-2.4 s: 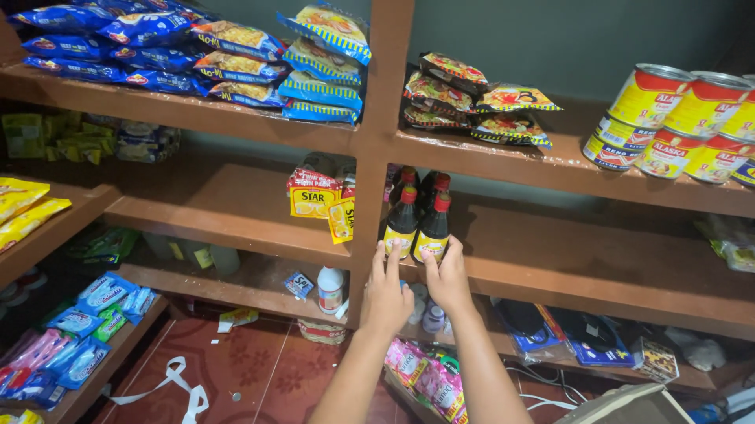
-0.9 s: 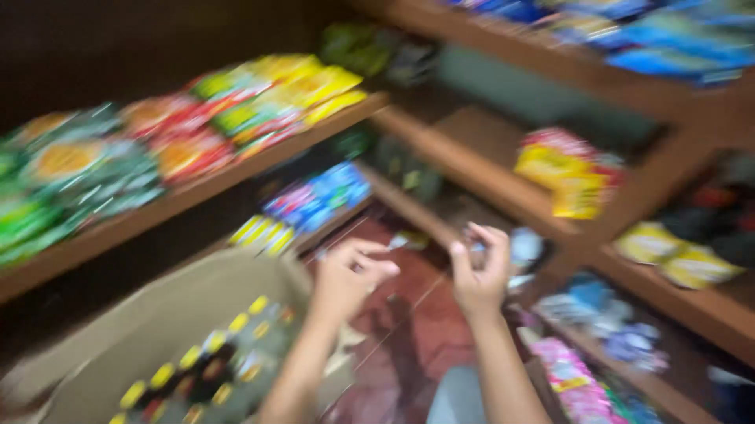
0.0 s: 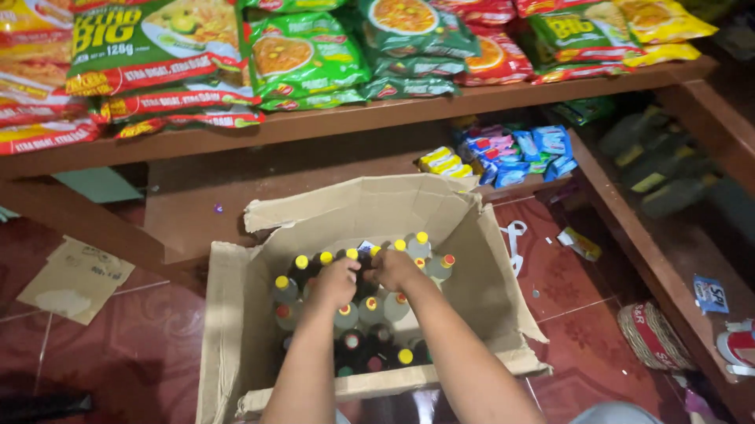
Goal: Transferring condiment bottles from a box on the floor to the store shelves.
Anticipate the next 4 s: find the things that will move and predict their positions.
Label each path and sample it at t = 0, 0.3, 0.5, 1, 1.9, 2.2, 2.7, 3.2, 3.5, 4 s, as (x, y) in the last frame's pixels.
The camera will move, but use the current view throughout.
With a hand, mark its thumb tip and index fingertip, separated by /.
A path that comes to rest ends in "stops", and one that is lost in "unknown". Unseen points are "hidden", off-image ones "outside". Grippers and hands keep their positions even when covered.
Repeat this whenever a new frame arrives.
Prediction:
dark sauce bottle with red cap and yellow label: hidden hidden (365, 278) (426, 118) hidden hidden hidden hidden hidden hidden
left hand: (349, 278)/(355, 267) (353, 277)/(359, 256) (350, 276)/(355, 263) (380, 98)/(371, 121) unknown
right hand: (365, 276)/(372, 266) (369, 276)/(366, 261) (373, 272)/(368, 262) outside unknown

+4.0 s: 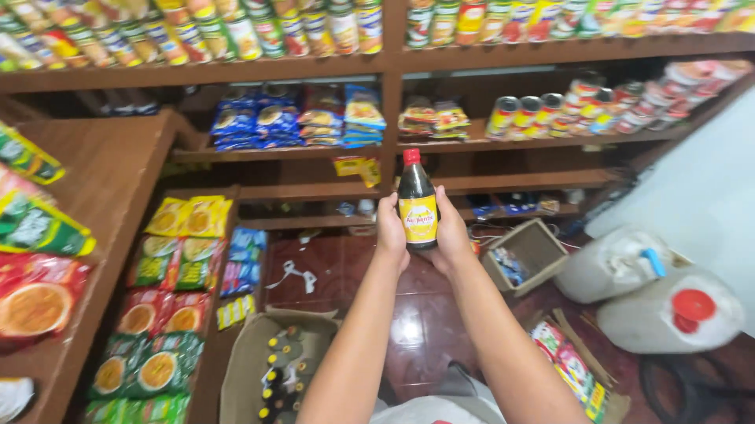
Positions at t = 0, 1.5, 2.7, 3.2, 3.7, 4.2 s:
dark sauce bottle with red cap and yellow label: (416, 205) (516, 186) (460, 183) (455, 185) (451, 171) (449, 169)
left hand: (392, 192)/(415, 188) (490, 181)/(507, 180) (448, 184)/(456, 184) (447, 186)/(449, 182) (450, 198)/(443, 181) (453, 199)/(442, 183)
right hand: (442, 187)/(417, 186) (544, 172)/(522, 165) (473, 190)/(464, 181) (453, 195)/(458, 183) (448, 181)/(458, 168) (450, 183)/(457, 169)

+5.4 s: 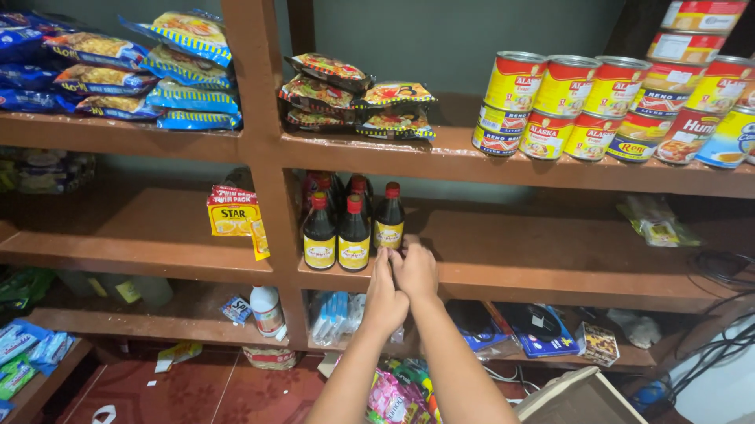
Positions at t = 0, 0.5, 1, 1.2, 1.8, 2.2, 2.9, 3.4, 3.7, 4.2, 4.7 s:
dark sauce bottle with red cap and yellow label: (389, 220) (391, 220) (393, 218) (393, 217) (390, 218) (368, 220) stops
left hand: (398, 286)/(382, 247) (394, 286)/(383, 246) (394, 283)/(384, 247) (395, 284)/(386, 246) (396, 291)/(388, 251) (417, 279)/(411, 250) (486, 205)/(416, 156) unknown
right hand: (389, 250)/(401, 241) (391, 249)/(406, 238) (392, 248)/(406, 237) (393, 247)/(407, 237) (397, 253)/(407, 234) (416, 248)/(419, 235) (566, 145)/(486, 182) unknown

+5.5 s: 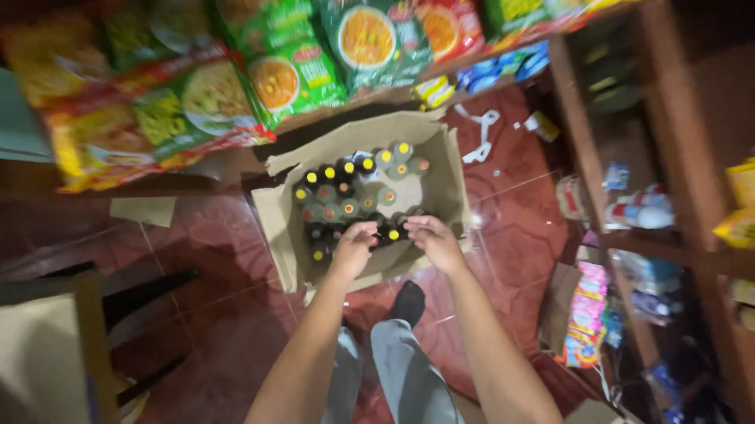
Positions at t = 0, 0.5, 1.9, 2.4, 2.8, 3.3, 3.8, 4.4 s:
dark sauce bottle with red cap and yellow label: hidden (376, 228) (382, 279) (358, 363) outside outside outside outside
left hand: (373, 241)/(376, 228) (375, 237)/(374, 221) (377, 309)/(379, 251) (354, 392)/(378, 292) outside (506, 418)/outside outside outside
right hand: (417, 232)/(410, 222) (372, 231)/(376, 222) (402, 264)/(416, 256) (398, 269)/(410, 291) outside outside/(637, 372) outside outside

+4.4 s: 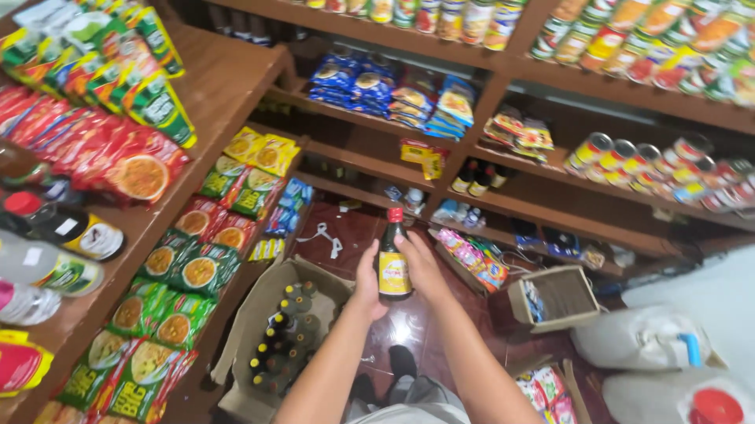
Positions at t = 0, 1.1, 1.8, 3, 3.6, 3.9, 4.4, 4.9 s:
dark sauce bottle with red cap and yellow label: (394, 259) (567, 254) (605, 247) (537, 220) (532, 212) (528, 205) (525, 202) (524, 200)
left hand: (373, 241)/(404, 245) (552, 234)/(576, 242) (588, 228)/(612, 235) (523, 208)/(528, 213) (521, 218)/(521, 208) (520, 224)/(518, 209) stops
right hand: (399, 238)/(392, 234) (580, 236)/(564, 233) (619, 247)/(608, 236) (538, 223)/(540, 212) (526, 218)/(534, 208) (523, 211)/(531, 201) stops

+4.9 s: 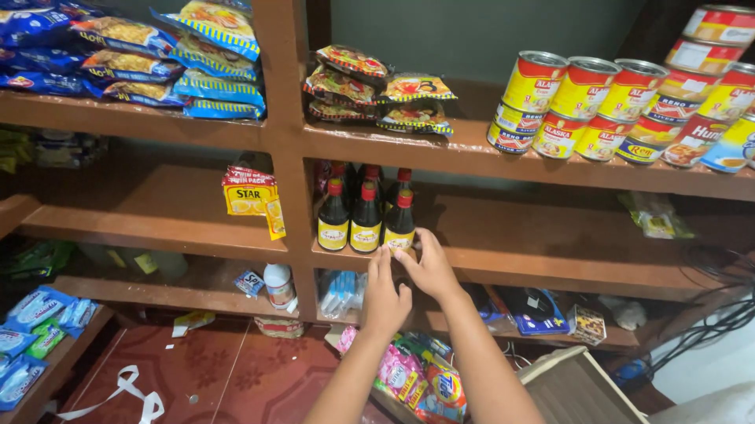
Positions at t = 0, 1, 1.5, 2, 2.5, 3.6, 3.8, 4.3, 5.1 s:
dark sauce bottle with red cap and yellow label: (399, 225) (394, 220) (392, 218) (392, 217) (390, 215) (392, 208) stops
left hand: (402, 284)/(383, 245) (398, 285)/(384, 243) (408, 289)/(381, 243) (409, 284)/(381, 242) (409, 277)/(383, 237) (410, 273)/(385, 235) (408, 275)/(384, 237) (407, 287)/(389, 241) (399, 300)/(394, 249)
right hand: (397, 251)/(409, 229) (393, 246)/(406, 225) (388, 241)/(403, 222) (389, 240)/(401, 224) (388, 237)/(401, 220) (390, 234)/(404, 219) (390, 233)/(407, 213) (400, 241)/(413, 219) (418, 224)/(410, 224)

